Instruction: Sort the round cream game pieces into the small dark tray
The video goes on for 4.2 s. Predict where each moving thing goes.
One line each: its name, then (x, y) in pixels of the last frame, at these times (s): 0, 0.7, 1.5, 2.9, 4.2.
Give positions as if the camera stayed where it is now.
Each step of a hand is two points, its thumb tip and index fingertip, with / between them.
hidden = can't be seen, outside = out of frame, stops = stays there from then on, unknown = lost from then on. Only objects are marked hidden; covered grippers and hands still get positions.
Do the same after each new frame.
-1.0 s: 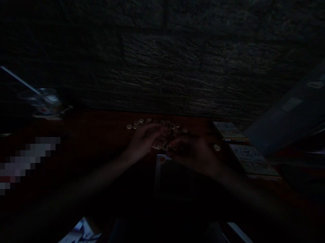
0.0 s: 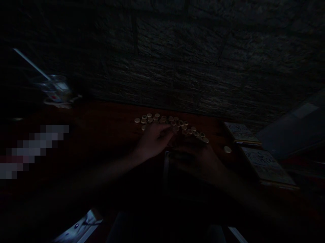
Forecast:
round cream game piece: hidden hidden hidden (173, 119) (187, 135)
left hand: (174, 130)/(177, 137) (157, 117)/(155, 123) (160, 122)/(162, 124) (177, 122)/(173, 118) (189, 133)/(188, 132)
right hand: (173, 159)/(170, 151) (194, 133)/(189, 130) (195, 131)/(190, 127) (191, 134)/(186, 130) (188, 131)/(183, 136)

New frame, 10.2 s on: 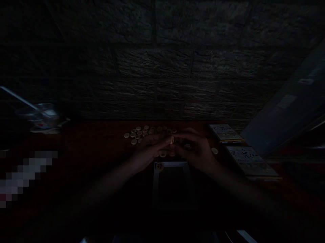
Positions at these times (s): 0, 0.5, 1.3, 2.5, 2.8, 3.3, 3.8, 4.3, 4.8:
left hand: (172, 140)/(175, 140) (173, 143)/(176, 140) (173, 143)/(175, 141) (172, 144)/(173, 137) (171, 144)/(170, 135) (174, 146)/(174, 140) (171, 145)/(174, 141) stops
right hand: (172, 147)/(170, 136) (171, 148)/(169, 137) (171, 148)/(168, 137) (172, 147)/(170, 138) (173, 145)/(169, 138) (171, 144)/(174, 145) (175, 142)/(174, 142) (171, 147)/(172, 143) (170, 144)/(171, 142)

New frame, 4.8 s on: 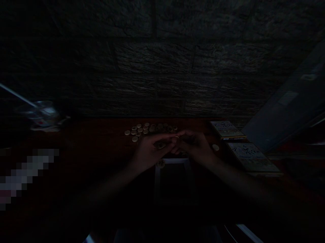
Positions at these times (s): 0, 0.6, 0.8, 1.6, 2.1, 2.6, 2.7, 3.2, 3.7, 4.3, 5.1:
left hand: (173, 144)/(177, 136) (171, 140)/(176, 134) (169, 138)/(176, 134) (174, 144)/(177, 135) (170, 139)/(174, 133) (171, 139)/(174, 136) (173, 142)/(175, 137) (176, 146)/(177, 137) (173, 142)/(174, 133) stops

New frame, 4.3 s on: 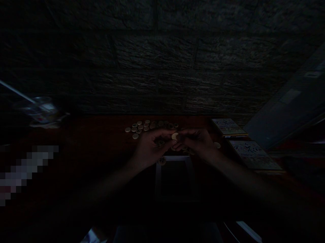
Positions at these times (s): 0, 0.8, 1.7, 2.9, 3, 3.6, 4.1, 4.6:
round cream game piece: (175, 136) (175, 136) (174, 134) (174, 141) (170, 150) (169, 161) stops
left hand: (175, 141)/(177, 133) (174, 141)/(177, 131) (174, 138)/(177, 128) (166, 129)/(169, 136) (164, 127)/(168, 135) (166, 131)/(171, 136) (166, 131)/(170, 137) (162, 129)/(159, 142)
right hand: (175, 139)/(171, 136) (174, 140)/(170, 135) (175, 137)/(171, 133) (175, 148)/(170, 141) (175, 156)/(169, 153) (175, 164)/(168, 165) (175, 165)/(168, 165) (173, 157)/(171, 161)

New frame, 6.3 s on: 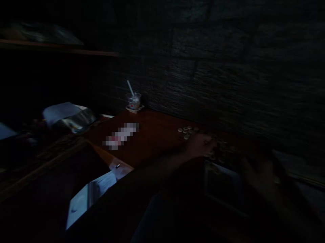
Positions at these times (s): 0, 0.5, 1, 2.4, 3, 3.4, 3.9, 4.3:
round cream game piece: hidden hidden hidden hidden (222, 146) (229, 148) (228, 150) (228, 151)
left hand: (215, 142)/(205, 148) (214, 129)/(206, 137) (212, 138)/(204, 145) (207, 155)/(208, 153) (226, 147)/(222, 144) (228, 151)/(225, 149) (230, 155)/(232, 151) (231, 153)/(231, 150)
right hand: (239, 151)/(237, 158) (244, 142)/(239, 144) (242, 148)/(235, 147) (243, 148)/(234, 149) (226, 154)/(223, 151) (231, 150)/(226, 150) (231, 152)/(227, 154) (230, 153)/(226, 153)

